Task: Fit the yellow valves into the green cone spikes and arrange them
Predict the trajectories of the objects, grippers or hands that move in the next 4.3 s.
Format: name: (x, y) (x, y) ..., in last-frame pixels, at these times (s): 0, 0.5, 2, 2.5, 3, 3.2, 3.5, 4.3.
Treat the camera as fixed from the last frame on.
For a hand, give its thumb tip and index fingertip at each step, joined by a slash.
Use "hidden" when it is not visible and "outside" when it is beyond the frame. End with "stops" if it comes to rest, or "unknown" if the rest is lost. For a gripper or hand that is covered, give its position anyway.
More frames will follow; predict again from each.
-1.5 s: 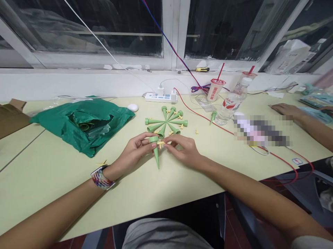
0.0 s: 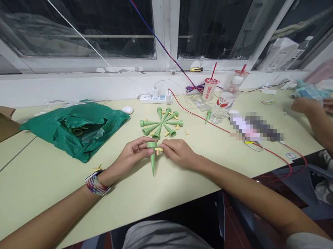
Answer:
green cone spike with yellow valve: (152, 156) (152, 156) (153, 157) (158, 156) (142, 113) (146, 116) (148, 118) (149, 118)
left hand: (155, 151)/(157, 142) (154, 149)/(157, 141) (156, 151)/(156, 143) (152, 146)/(156, 145) (137, 110)/(135, 110) (141, 111)/(138, 111) (144, 114)/(141, 117) (145, 115)/(143, 119)
right hand: (160, 148)/(165, 153) (159, 148)/(164, 154) (160, 146)/(167, 155) (160, 144)/(166, 153) (180, 120)/(177, 131) (178, 121)/(176, 133) (179, 121)/(176, 132) (190, 112)/(185, 124)

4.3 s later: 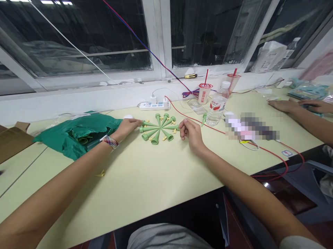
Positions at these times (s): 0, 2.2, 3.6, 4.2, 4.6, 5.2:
green cone spike: (204, 119) (204, 119) (202, 118) (173, 127) (141, 139) (135, 145)
yellow T-shaped valve: (101, 174) (101, 174) (151, 167) (153, 167) (153, 167) (155, 165)
right hand: (184, 118)/(181, 128) (186, 136)/(185, 137) (204, 124)/(203, 121) (175, 127)/(171, 123) (154, 146)/(153, 146) (156, 167)/(156, 168)

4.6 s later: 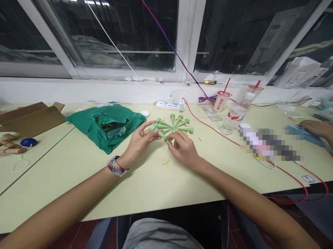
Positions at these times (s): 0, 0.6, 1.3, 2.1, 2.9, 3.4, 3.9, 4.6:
green cone spike: (160, 133) (153, 138) (161, 149) (161, 149) (162, 150) (161, 152) stops
yellow T-shaped valve: (166, 163) (168, 161) (172, 147) (170, 143) (168, 145) stops
left hand: (159, 129)/(157, 123) (153, 133)/(156, 125) (162, 144)/(165, 135) (162, 144)/(165, 135) (164, 145)/(166, 137) (164, 147)/(165, 139) (166, 149)/(161, 142) (166, 149)/(161, 142)
right hand: (169, 143)/(167, 143) (166, 163)/(166, 164) (169, 149)/(166, 148) (170, 143)/(166, 143) (168, 147)/(169, 146) (170, 147)/(168, 147) (167, 148)/(168, 149) (167, 149)/(167, 147)

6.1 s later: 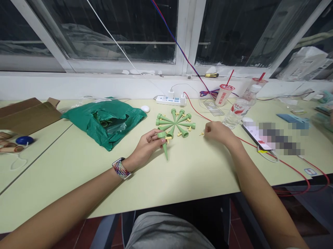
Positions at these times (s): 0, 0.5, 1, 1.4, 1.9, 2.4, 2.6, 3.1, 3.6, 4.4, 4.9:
green cone spike: (164, 145) (164, 146) (162, 148) (163, 149) (164, 148) (166, 150) (167, 151) (166, 149) (166, 151) stops
yellow T-shaped valve: (168, 139) (168, 141) (168, 142) (167, 144) (169, 143) (170, 145) (171, 145) (170, 142) (171, 146) stops
small yellow valve cap: (201, 134) (198, 137) (196, 136) (180, 138) (175, 141) (173, 143) (174, 144) (173, 142) (174, 145) stops
left hand: (167, 140)/(165, 135) (168, 141)/(166, 137) (168, 142)/(166, 138) (168, 143)/(166, 138) (168, 143)/(166, 138) (171, 145)/(168, 140) (171, 146)/(167, 141) (170, 144)/(167, 141) (171, 145)/(168, 142) stops
right hand: (209, 136)/(207, 134) (207, 138)/(199, 134) (197, 140)/(196, 139) (180, 141)/(179, 140) (175, 143)/(176, 141) (173, 146)/(174, 146) (175, 140)/(178, 151) (175, 141)/(176, 146) (174, 145)/(177, 150) (173, 148)/(174, 149) (172, 148)/(176, 152)

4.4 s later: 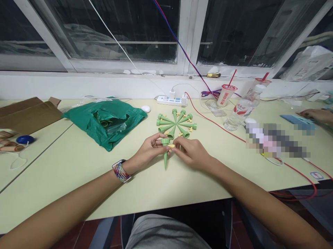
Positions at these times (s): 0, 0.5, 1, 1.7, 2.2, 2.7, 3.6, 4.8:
green cone spike: (165, 153) (166, 153) (167, 153) (167, 150) (166, 137) (163, 109) (167, 115) (168, 116)
yellow T-shaped valve: (171, 146) (171, 147) (171, 146) (171, 144) (169, 132) hidden hidden hidden
left hand: (172, 147)/(169, 140) (173, 148)/(170, 141) (173, 149)/(169, 141) (174, 148)/(168, 141) (166, 129)/(165, 125) (164, 104)/(158, 104) (165, 111)/(162, 112) (167, 113)/(164, 112)
right hand: (173, 149)/(175, 150) (172, 149)/(177, 153) (173, 147)/(178, 153) (172, 145)/(180, 153) (178, 134)/(180, 144) (186, 127)/(184, 136) (183, 129)/(181, 138) (183, 129)/(181, 138)

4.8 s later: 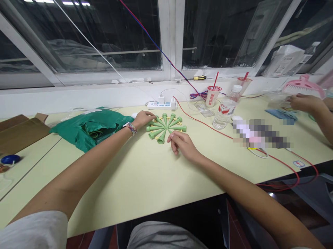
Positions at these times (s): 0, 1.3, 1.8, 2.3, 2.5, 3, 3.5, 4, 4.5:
left hand: (158, 119)/(155, 118) (140, 133)/(143, 129) stops
right hand: (170, 134)/(169, 143) (192, 125)/(186, 122) stops

